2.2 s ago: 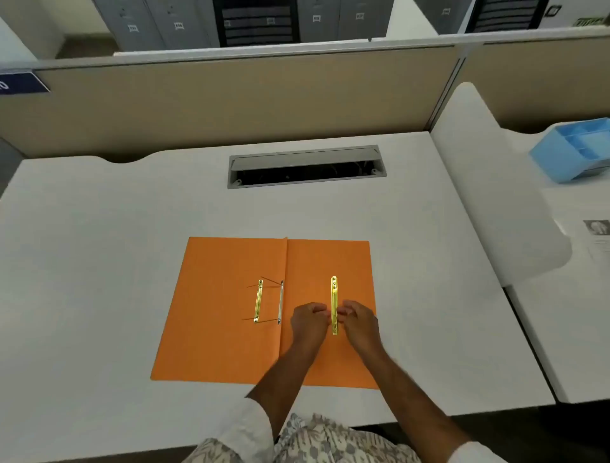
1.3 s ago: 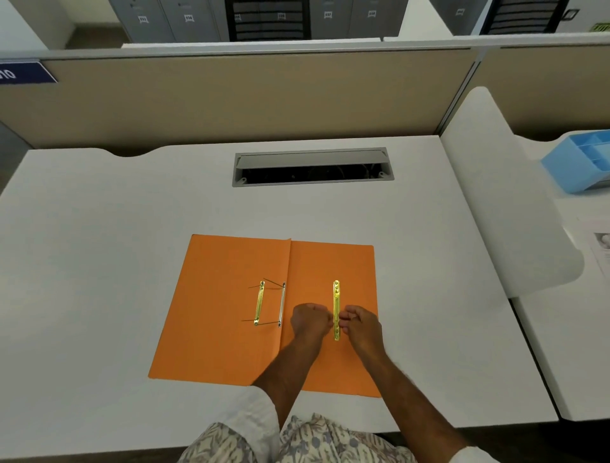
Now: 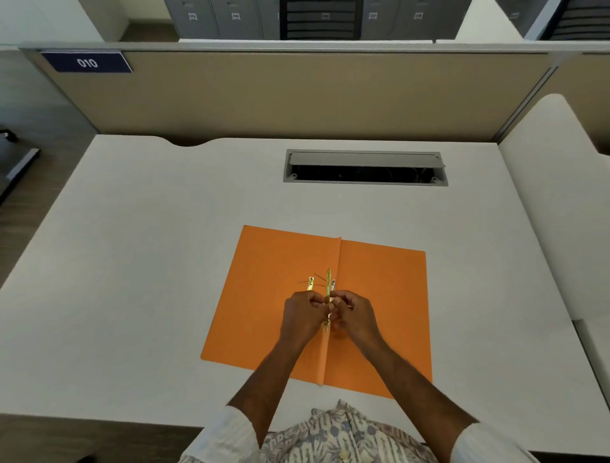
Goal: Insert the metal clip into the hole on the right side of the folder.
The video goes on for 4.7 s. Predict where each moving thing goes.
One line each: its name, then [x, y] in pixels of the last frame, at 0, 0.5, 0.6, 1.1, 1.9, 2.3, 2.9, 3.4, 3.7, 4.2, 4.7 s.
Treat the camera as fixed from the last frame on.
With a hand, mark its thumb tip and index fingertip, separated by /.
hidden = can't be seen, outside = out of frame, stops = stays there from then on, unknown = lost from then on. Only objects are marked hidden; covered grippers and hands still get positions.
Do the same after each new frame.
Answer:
gold metal clip bar: [329, 298] [304, 298] [305, 298] [309, 298] [312, 299] [313, 297] [316, 300] [318, 298] [319, 298] [322, 298] [330, 300]
left hand: [334, 305]/[327, 303] [309, 304]/[303, 302] [310, 304]/[304, 302] [312, 304]/[307, 302] [316, 304]/[310, 302] [318, 303]/[313, 301] [320, 304]/[314, 303] [322, 301]/[317, 299] [323, 301]/[318, 300] [325, 302]/[321, 300] [334, 305]/[330, 306]
right hand: [337, 300]/[329, 297] [313, 320]/[311, 314] [314, 318]/[312, 314] [315, 316]/[312, 313] [318, 314]/[312, 314] [318, 273]/[316, 266] [323, 281]/[317, 279] [325, 283]/[321, 280] [326, 281]/[320, 278] [332, 278]/[326, 267] [330, 336]/[335, 288]

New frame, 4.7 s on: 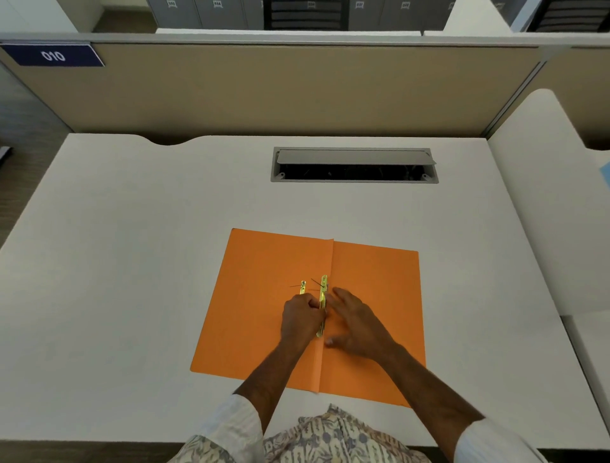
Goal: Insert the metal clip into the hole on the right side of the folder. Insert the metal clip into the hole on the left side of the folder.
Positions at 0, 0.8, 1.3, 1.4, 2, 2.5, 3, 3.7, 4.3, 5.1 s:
left hand: [326, 310]/[322, 311] [328, 285]/[328, 283] [327, 278]/[322, 280] [329, 277]/[325, 279] [336, 278]/[330, 278] [332, 278]/[325, 278] [338, 279]/[331, 277] [322, 280]/[323, 281] [321, 339]/[320, 339] [320, 343]/[323, 344]
right hand: [323, 342]/[327, 293] [318, 353]/[328, 292] [320, 351]/[328, 295] [319, 352]/[329, 294] [320, 351]/[330, 293] [321, 353]/[330, 295] [321, 353]/[330, 294] [321, 352]/[328, 296] [325, 326]/[327, 298] [323, 326]/[326, 300]

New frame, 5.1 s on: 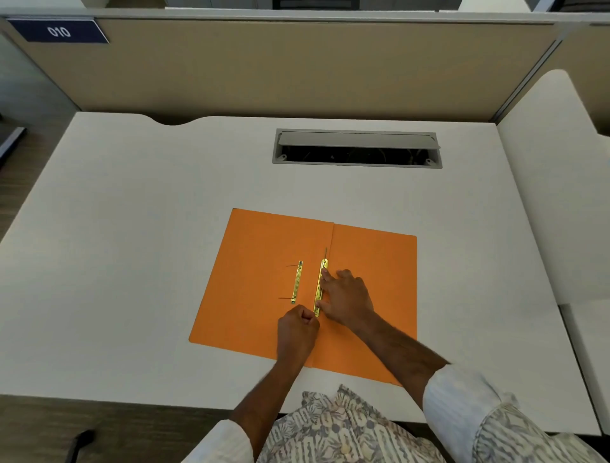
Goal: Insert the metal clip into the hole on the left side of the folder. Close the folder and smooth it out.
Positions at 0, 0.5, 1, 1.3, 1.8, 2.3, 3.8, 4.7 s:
orange folder: [315, 290] [315, 290] [315, 290] [315, 290] [296, 280] [293, 280] [356, 282] [314, 271]
gold metal clip bar: [320, 287] [321, 287] [320, 288] [317, 288] [301, 276] [301, 276] hidden hidden
left hand: [313, 321]/[316, 321] [316, 321]/[320, 325] [314, 320]/[309, 326] [276, 320]/[275, 326] [216, 327]/[183, 326] [174, 305]/[172, 307] [426, 318]/[399, 290] [317, 316]/[298, 290]
right hand: [316, 304]/[322, 280] [316, 303]/[323, 279] [314, 306]/[322, 279] [308, 334]/[318, 279] [301, 327]/[302, 296] [299, 325]/[301, 295] [414, 358]/[414, 316] [352, 319]/[364, 308]

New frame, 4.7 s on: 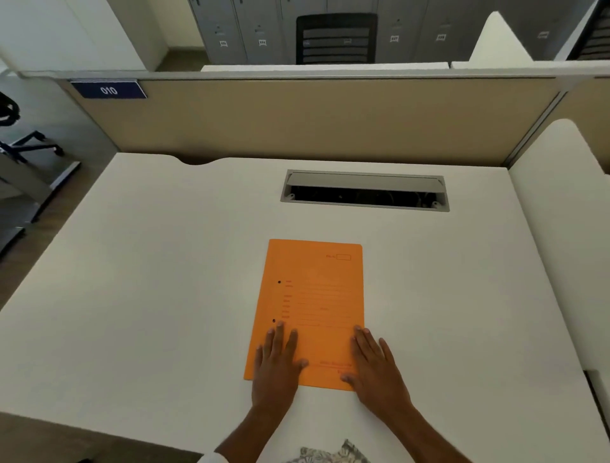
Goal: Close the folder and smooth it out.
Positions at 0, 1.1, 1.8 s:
orange folder: [309, 311] [228, 233] [234, 201]
left hand: [308, 360]/[292, 329] [212, 258]/[210, 244] [219, 219]/[220, 207]
right hand: [343, 366]/[360, 354] [244, 283]/[263, 261] [247, 249]/[266, 232]

